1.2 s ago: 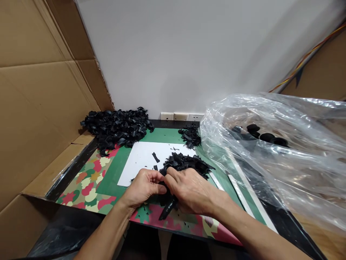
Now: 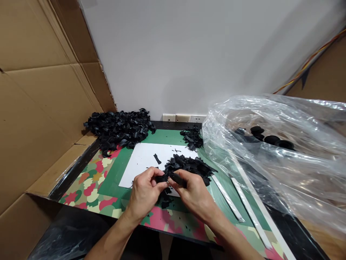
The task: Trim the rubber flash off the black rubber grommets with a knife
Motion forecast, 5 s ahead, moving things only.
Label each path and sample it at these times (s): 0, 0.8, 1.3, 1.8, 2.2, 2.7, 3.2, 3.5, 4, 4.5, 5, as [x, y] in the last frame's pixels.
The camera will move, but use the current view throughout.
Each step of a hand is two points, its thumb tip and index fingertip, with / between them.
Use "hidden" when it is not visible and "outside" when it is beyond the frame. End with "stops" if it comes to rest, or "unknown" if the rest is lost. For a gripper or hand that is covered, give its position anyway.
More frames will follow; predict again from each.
black-handled knife: [179, 180] [194, 166] [178, 179] [182, 173] [185, 173] [179, 179] [179, 175] [185, 156] [175, 163] [190, 171] [188, 175]
ribbed black rubber grommet: [162, 178] [158, 176] [160, 172] [163, 174] [162, 176] [163, 178] [164, 179] [158, 177] [147, 175] [147, 173] [149, 177]
left hand: [166, 183]/[164, 177] [162, 180]/[155, 175] [155, 166]/[155, 170] [162, 170]/[158, 178] [159, 169]/[160, 171] [167, 170]/[166, 172] [166, 175]/[163, 176] [176, 203]/[175, 208] [147, 169]/[147, 166] [143, 167]/[149, 165] [144, 169]/[155, 171]
right hand: [172, 180]/[171, 187] [192, 167]/[188, 165] [164, 178]/[163, 170] [173, 168]/[174, 177] [177, 169]/[178, 176] [170, 178]/[167, 176] [168, 175]/[170, 182] [175, 160]/[176, 164] [167, 164]/[164, 161] [176, 167]/[173, 168] [176, 172]/[172, 175]

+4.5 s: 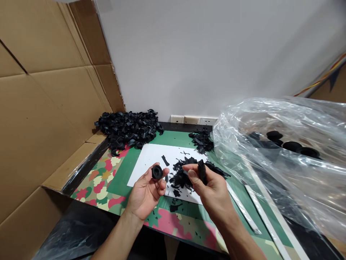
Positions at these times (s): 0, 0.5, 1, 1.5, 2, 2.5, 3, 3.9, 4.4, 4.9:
black-handled knife: [202, 173] [201, 178] [197, 182] [196, 182] [193, 183] [186, 184] [187, 180] stops
ribbed black rubber grommet: [157, 173] [159, 178] [159, 179] [161, 182] [161, 180] [166, 181] [169, 183] [169, 181] stops
left hand: [153, 167]/[158, 165] [155, 169]/[165, 171] [153, 169]/[168, 174] [156, 170]/[171, 175] [155, 170]/[171, 174] [174, 188]/[168, 172] [172, 189]/[172, 175] [171, 187]/[170, 173] [170, 184]/[169, 173] [168, 181]/[166, 172]
right hand: [188, 169]/[183, 170] [187, 173]/[182, 176] [183, 177]/[180, 184] [181, 178]/[180, 187] [179, 179]/[178, 188] [172, 182]/[172, 187] [173, 176]/[177, 188] [174, 178]/[176, 189] [174, 179]/[177, 186] [175, 179]/[177, 186]

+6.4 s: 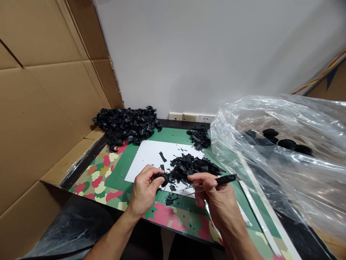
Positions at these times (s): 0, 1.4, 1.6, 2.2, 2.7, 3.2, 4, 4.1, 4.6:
black-handled knife: [215, 182] [199, 187] [206, 191] [209, 178] [203, 172] [186, 173] [183, 170] [182, 172] [183, 173]
ribbed black rubber grommet: [162, 178] [166, 183] [168, 189] [164, 180] [163, 177] [166, 177] [165, 175] [162, 173] [166, 174]
left hand: [162, 177]/[165, 174] [167, 181]/[172, 179] [168, 184]/[172, 183] [165, 180]/[167, 175] [163, 177]/[165, 172] [166, 177]/[165, 170] [165, 171]/[163, 172] [162, 166]/[161, 176] [170, 184]/[165, 165]
right hand: [208, 178]/[190, 179] [178, 183]/[178, 182] [188, 178]/[185, 179] [193, 172]/[192, 172] [189, 172]/[186, 177] [172, 175]/[174, 181] [169, 172]/[170, 176] [166, 176]/[167, 175] [169, 174]/[171, 180]

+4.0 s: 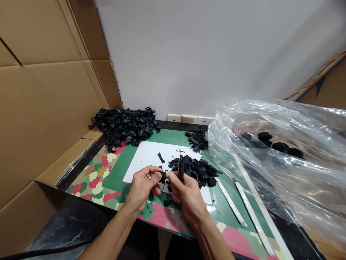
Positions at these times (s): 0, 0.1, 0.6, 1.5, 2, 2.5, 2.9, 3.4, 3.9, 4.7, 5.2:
black-handled knife: [181, 171] [181, 173] [181, 175] [180, 174] [180, 173] [180, 174] [181, 174] [179, 175] [178, 176] [174, 174] [176, 172]
left hand: [164, 172]/[162, 173] [161, 167]/[160, 177] [169, 185]/[164, 166] [170, 184]/[165, 173] [167, 185]/[166, 170] [165, 181]/[162, 171] [163, 180]/[161, 171] [163, 181]/[160, 172] [163, 181]/[160, 171] [163, 182]/[161, 165] [161, 183]/[160, 166]
right hand: [168, 174]/[168, 178] [165, 177]/[165, 177] [168, 175]/[169, 181] [171, 171]/[172, 181] [167, 173]/[170, 181] [169, 174]/[171, 182] [168, 175]/[171, 183] [168, 176]/[170, 184] [167, 176]/[169, 184] [161, 176]/[165, 181] [164, 173]/[169, 180]

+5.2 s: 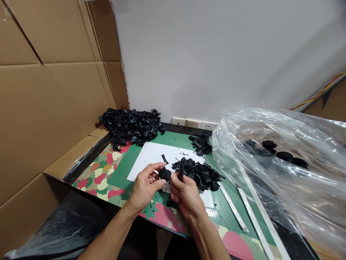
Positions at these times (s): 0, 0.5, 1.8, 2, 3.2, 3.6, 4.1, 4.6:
black-handled knife: [181, 172] [188, 171] [194, 178] [201, 178] hidden [277, 153] [207, 165] [197, 160]
ribbed black rubber grommet: [165, 175] [159, 169] [173, 179] [179, 177] hidden hidden [285, 142] [285, 142]
black rubber grommet with ragged flash: [197, 173] [197, 173] [197, 173] [197, 173] [197, 173] [196, 170] [183, 170] [185, 170]
left hand: [166, 181]/[165, 165] [158, 163]/[159, 172] [177, 170]/[172, 184] [180, 169]/[176, 185] [175, 166]/[178, 163] [199, 182]/[202, 177] [185, 162]/[178, 165] [186, 163]/[177, 165]
right hand: [170, 172]/[174, 179] [177, 172]/[173, 175] [180, 177]/[180, 183] [186, 177]/[185, 183] unknown

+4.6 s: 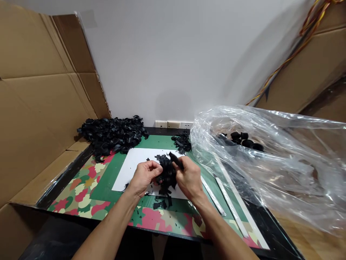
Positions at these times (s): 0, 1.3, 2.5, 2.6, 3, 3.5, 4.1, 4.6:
black-handled knife: [177, 162] [154, 149] [177, 151] [168, 157] [167, 160] [166, 163] [163, 166] [179, 152]
black rubber grommet with ragged flash: [167, 173] [149, 157] [147, 156] [149, 156] [153, 158] [155, 166] [154, 170] [151, 170]
left hand: [166, 166]/[159, 169] [153, 154]/[152, 160] [146, 153]/[146, 159] [148, 154]/[149, 159] [149, 158]/[148, 167] [159, 166]/[156, 161] [160, 166]/[155, 165] [156, 165]/[151, 161]
right hand: [176, 162]/[177, 168] [153, 155]/[154, 156] [168, 157]/[167, 154] [162, 159]/[160, 155] [165, 161]/[163, 164] [162, 162]/[159, 164] [160, 164]/[159, 169] [174, 153]/[173, 156]

